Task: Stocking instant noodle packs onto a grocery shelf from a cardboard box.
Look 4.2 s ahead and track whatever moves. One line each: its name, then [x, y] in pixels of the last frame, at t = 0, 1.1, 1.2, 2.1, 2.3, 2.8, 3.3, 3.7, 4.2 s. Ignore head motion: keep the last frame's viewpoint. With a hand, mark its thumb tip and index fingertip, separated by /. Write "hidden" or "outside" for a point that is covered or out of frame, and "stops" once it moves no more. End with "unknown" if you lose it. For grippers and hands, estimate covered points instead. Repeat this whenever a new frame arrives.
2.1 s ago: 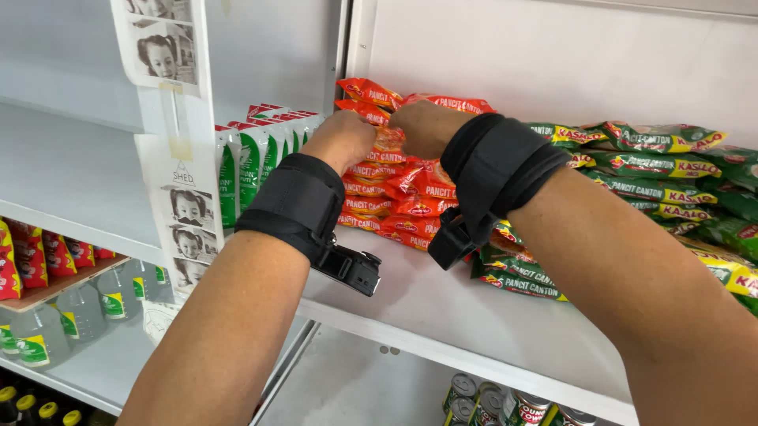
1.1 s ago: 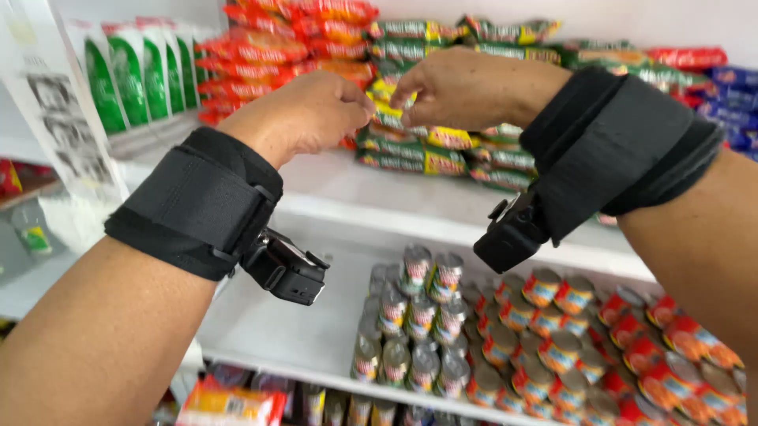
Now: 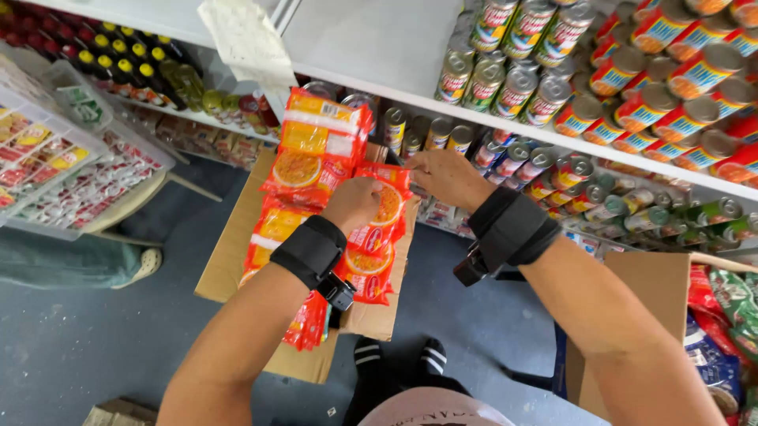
red-orange Pancit Canton noodle pack: [385, 199] [380, 211] [384, 211] [409, 197] [422, 183] [436, 178] [443, 184] [431, 204] [426, 210]
left hand: [377, 194]/[378, 193] [358, 218]/[357, 223] [358, 219]/[356, 223] [367, 171]/[367, 171] [373, 175]/[379, 177] [383, 167]/[381, 168] [387, 173]/[389, 172] [396, 181]/[403, 178] [389, 166]/[393, 184]
right hand: [414, 173]/[409, 168] [406, 196]/[404, 194] [415, 194]/[411, 191] [454, 186]/[440, 186] [473, 175]/[457, 168] [483, 178]/[469, 174] [494, 185]/[480, 174] [488, 186]/[471, 188] [486, 198]/[472, 195]

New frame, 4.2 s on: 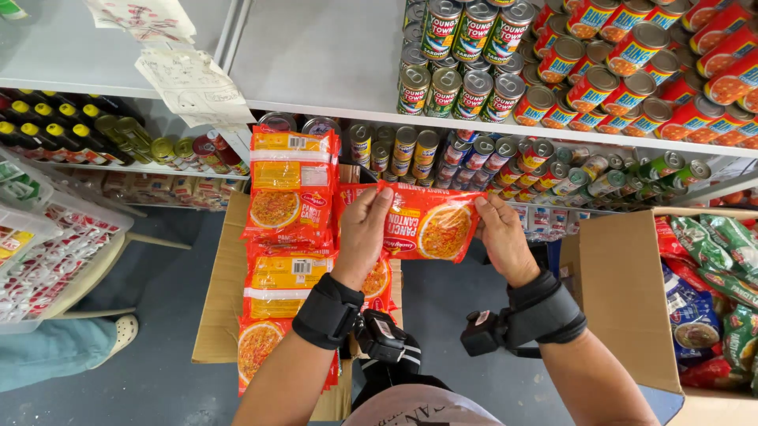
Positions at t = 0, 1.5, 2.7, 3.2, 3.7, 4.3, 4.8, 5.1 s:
red-orange Pancit Canton noodle pack: [429, 225] [440, 220] [455, 220] [448, 227] [454, 219] [442, 205] [443, 198] [460, 192]
left hand: [385, 191]/[392, 206] [393, 190]/[394, 190] [431, 217]/[436, 206] [404, 187]/[412, 189] [403, 202]/[412, 208] [400, 210]/[407, 212] [399, 198]/[402, 207] [432, 200]/[397, 153]
right hand: [482, 201]/[469, 200] [467, 222]/[458, 210] [507, 195]/[486, 189] [506, 200]/[486, 198] [512, 192]/[488, 190] [491, 201]/[480, 194] [496, 193]/[483, 185] [519, 180]/[503, 175]

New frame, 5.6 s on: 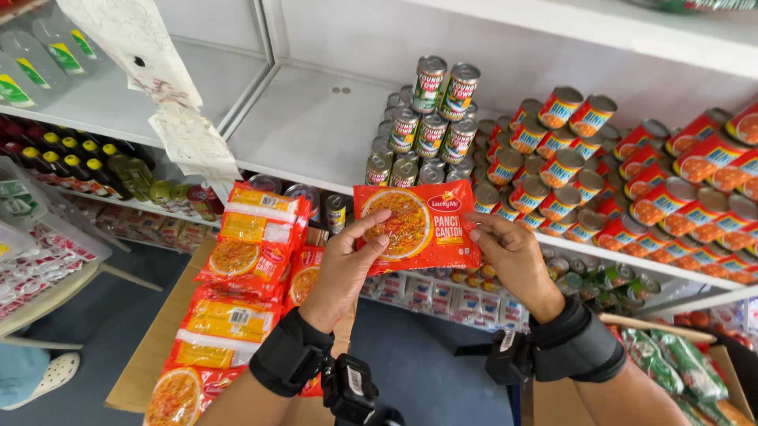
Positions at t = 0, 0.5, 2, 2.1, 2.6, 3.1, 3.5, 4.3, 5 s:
red-orange Pancit Canton noodle pack: [416, 226] [432, 151] outside outside outside outside outside outside outside
left hand: [386, 238]/[388, 214] [385, 163]/[386, 136] outside outside outside outside outside outside outside
right hand: [474, 234]/[465, 218] [496, 200]/[489, 158] outside outside outside outside outside outside outside

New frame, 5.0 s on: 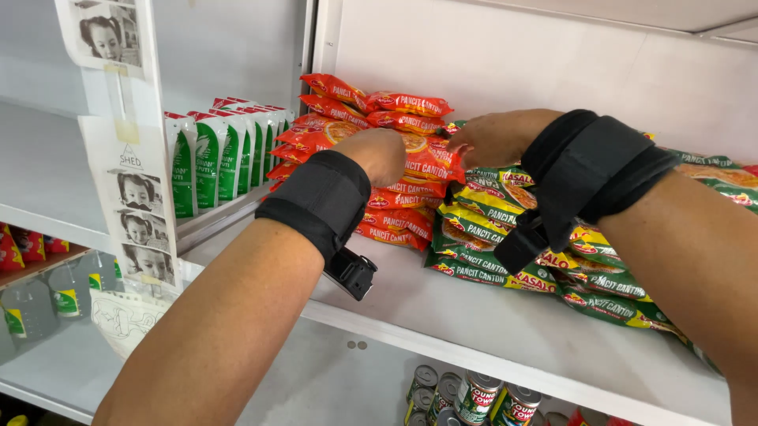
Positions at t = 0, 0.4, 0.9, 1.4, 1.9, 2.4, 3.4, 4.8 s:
left hand: [383, 167]/[383, 168] [384, 166]/[395, 155] [426, 209]/[414, 210] outside outside outside outside outside
right hand: [465, 165]/[451, 149] [471, 167]/[459, 147] [527, 221]/[503, 198] outside/[562, 417] outside outside outside outside

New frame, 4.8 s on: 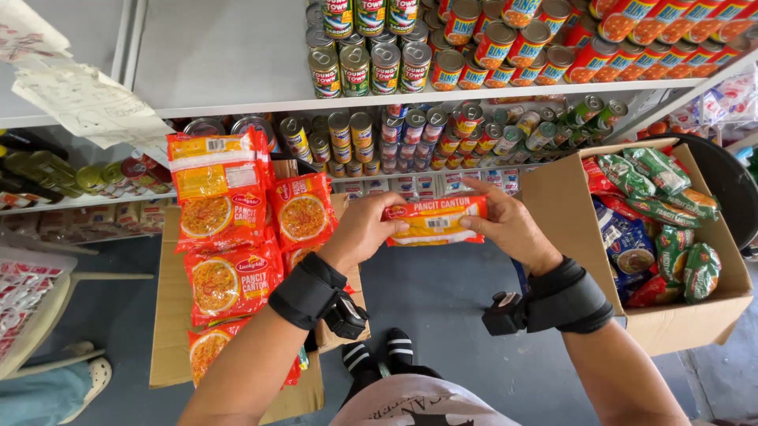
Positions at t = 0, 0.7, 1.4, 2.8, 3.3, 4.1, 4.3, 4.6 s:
red-orange Pancit Canton noodle pack: [435, 221] [473, 207] [448, 195] [431, 234] [422, 224] [462, 201] [485, 212] [500, 204]
left hand: [405, 223]/[404, 204] [396, 190]/[405, 194] [411, 201]/[401, 166] [389, 193]/[400, 198] [371, 185]/[387, 187] [439, 182]/[439, 177] [476, 192]/[474, 180] [466, 180]/[462, 180]
right hand: [463, 217]/[459, 183] [512, 194]/[504, 191] [507, 228]/[487, 216] [488, 216]/[473, 218] [466, 237]/[455, 224] [520, 189]/[525, 164] [497, 204]/[496, 181] [510, 196]/[500, 182]

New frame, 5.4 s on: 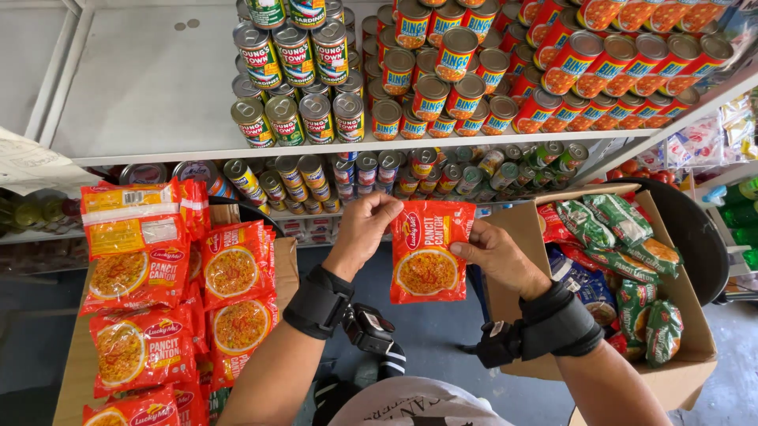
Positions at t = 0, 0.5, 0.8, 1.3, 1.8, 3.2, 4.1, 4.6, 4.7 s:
red-orange Pancit Canton noodle pack: [430, 251] [443, 245] [445, 251] [450, 237] [458, 236] [462, 224] [460, 224] [447, 197] [441, 180]
left hand: [399, 206]/[401, 210] [437, 237]/[437, 223] [446, 247]/[447, 229] [440, 227]/[441, 212] [423, 200]/[428, 201] [442, 221]/[448, 210] [419, 184]/[436, 186] [418, 191]/[413, 155] [402, 170]/[397, 132]
right hand: [455, 246]/[447, 233] [472, 236]/[462, 221] [482, 225]/[477, 228] [487, 219]/[477, 204] [479, 234]/[471, 214] [523, 199]/[515, 205] [515, 186]/[509, 197] [520, 173]/[521, 138] [509, 201]/[506, 153]

